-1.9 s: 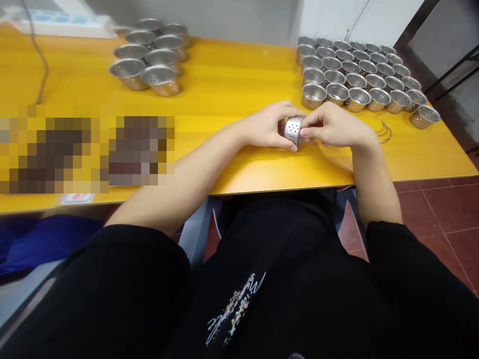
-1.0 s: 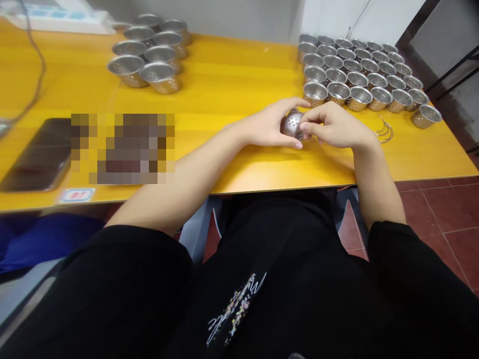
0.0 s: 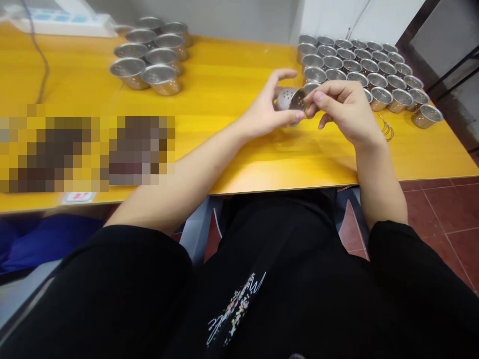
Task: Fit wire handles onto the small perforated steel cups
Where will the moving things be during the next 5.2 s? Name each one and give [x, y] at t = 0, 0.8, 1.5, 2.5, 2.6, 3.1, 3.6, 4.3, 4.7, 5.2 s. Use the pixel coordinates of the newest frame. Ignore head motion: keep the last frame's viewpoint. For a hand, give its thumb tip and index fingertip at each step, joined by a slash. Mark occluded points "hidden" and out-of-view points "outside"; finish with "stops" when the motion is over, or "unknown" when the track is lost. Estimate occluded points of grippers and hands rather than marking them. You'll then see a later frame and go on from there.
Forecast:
small perforated steel cup: [293, 117] [292, 100] [293, 101] [295, 107] [294, 108] [293, 110] [293, 109] [293, 112] [293, 115] [294, 117]
curved wire handle: [307, 99] [308, 102] [308, 104] [305, 109] [304, 110] hidden hidden hidden hidden hidden
right hand: [302, 93]/[307, 105] [305, 84]/[314, 111] [304, 85]/[314, 113] [295, 111]/[306, 125] [295, 113]/[305, 125] [294, 116]/[310, 127] [292, 113]/[308, 129] [290, 119]/[306, 133] [291, 123]/[309, 134] [289, 126]/[305, 137]

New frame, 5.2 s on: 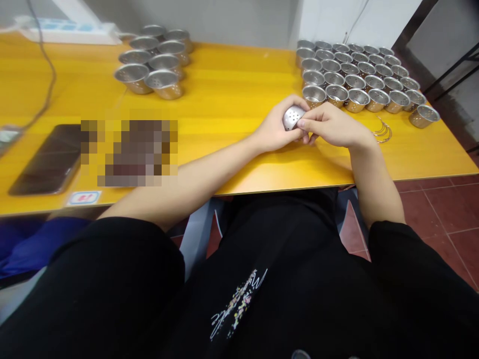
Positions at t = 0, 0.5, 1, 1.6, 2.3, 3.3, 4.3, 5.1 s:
small perforated steel cup: [293, 119] [294, 118] [293, 114] [292, 106] [294, 116] [295, 120] [297, 111] [295, 121]
curved wire handle: hidden hidden hidden [298, 102] [294, 114] [301, 114] [308, 106] [300, 116]
left hand: [312, 131]/[305, 113] [313, 129]/[306, 113] [307, 134]/[303, 108] [313, 118]/[300, 98] [298, 78]/[308, 108] [303, 86]/[313, 109] [297, 77]/[308, 100] [304, 82]/[309, 115]
right hand: [288, 127]/[304, 138] [286, 127]/[303, 136] [289, 126]/[305, 134] [294, 108]/[303, 111] [290, 131]/[297, 129] [300, 130]/[305, 130] [296, 106]/[309, 101] [293, 122]/[301, 121]

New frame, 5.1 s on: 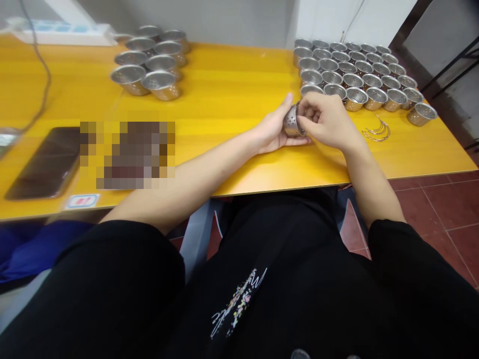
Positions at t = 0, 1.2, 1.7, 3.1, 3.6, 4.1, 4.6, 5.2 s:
small perforated steel cup: [293, 121] [293, 109] [412, 108] [403, 115] stops
bunch of curved wire handles: [377, 131] [377, 131] [377, 131] [377, 131] [377, 131] [362, 125] [291, 133] [273, 141]
left hand: [302, 81]/[307, 114] [306, 104]/[291, 99] [303, 132]/[302, 116] [304, 139]/[306, 129] [302, 141]/[306, 127] [305, 139]/[305, 126] [290, 108]/[287, 104] [288, 87]/[281, 87]
right hand: [292, 122]/[299, 121] [295, 125]/[302, 124] [416, 119]/[415, 106] [408, 106]/[403, 89] [386, 139]/[396, 126] [348, 134]/[355, 118] [279, 156]/[278, 129] [241, 160]/[229, 151]

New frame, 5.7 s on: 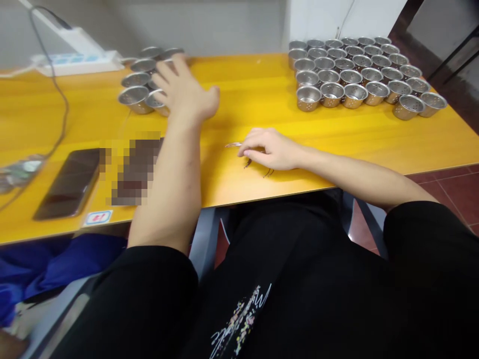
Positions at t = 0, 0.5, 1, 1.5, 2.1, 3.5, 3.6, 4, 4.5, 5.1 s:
small perforated steel cup: [158, 102] [162, 100] [266, 110] [272, 118] [261, 104] stops
curved wire handle: hidden hidden hidden hidden hidden [247, 147] [247, 147] [247, 143] [252, 136] [256, 127]
right hand: [244, 152]/[238, 161] [244, 154]/[237, 163] [243, 148]/[237, 158] [245, 159]/[239, 168] [251, 150]/[248, 148] [255, 145]/[255, 151] [256, 145]/[254, 151] [252, 141]/[252, 145] [252, 128]/[250, 135] [248, 119]/[256, 128]

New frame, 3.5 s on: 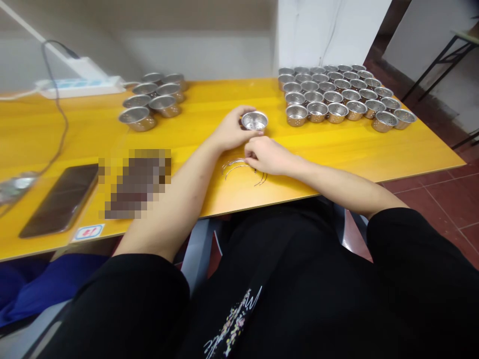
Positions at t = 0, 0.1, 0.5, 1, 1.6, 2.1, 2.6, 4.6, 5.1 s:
small perforated steel cup: [254, 123] [254, 123] [254, 123] [253, 122] [254, 122] [252, 121] [257, 125] [262, 130] [257, 129]
curved wire handle: [241, 160] [241, 159] [241, 156] [246, 150] [250, 141] [259, 124] [263, 119] [264, 128] [264, 126]
left hand: [261, 137]/[256, 112] [261, 137]/[256, 112] [262, 137]/[256, 112] [262, 135]/[255, 111] [266, 134]/[255, 112] [262, 136]/[256, 114] [265, 142]/[259, 115] [265, 147]/[268, 121] [277, 146]/[273, 120]
right hand: [248, 158]/[249, 163] [249, 157]/[248, 163] [246, 154]/[246, 158] [245, 142]/[244, 149] [242, 135]/[249, 142] [248, 104]/[261, 117] [260, 105]/[267, 108] [257, 115]/[264, 115] [260, 119]/[264, 117]

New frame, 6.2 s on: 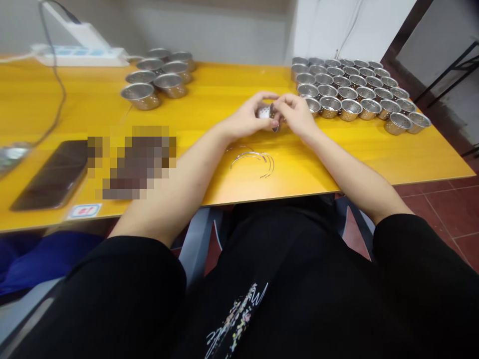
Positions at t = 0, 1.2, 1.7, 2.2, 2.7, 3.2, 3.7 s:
left hand: [275, 130]/[274, 104] [270, 124]/[274, 99] [278, 129]/[274, 105] [277, 127]/[274, 104] [280, 132]/[277, 108] [282, 133]/[278, 109] [281, 134]/[280, 112]
right hand: [265, 101]/[275, 110] [260, 100]/[275, 122] [262, 109]/[270, 126] [256, 102]/[270, 125] [261, 116]/[268, 132] [258, 119]/[271, 140] [261, 119]/[271, 138]

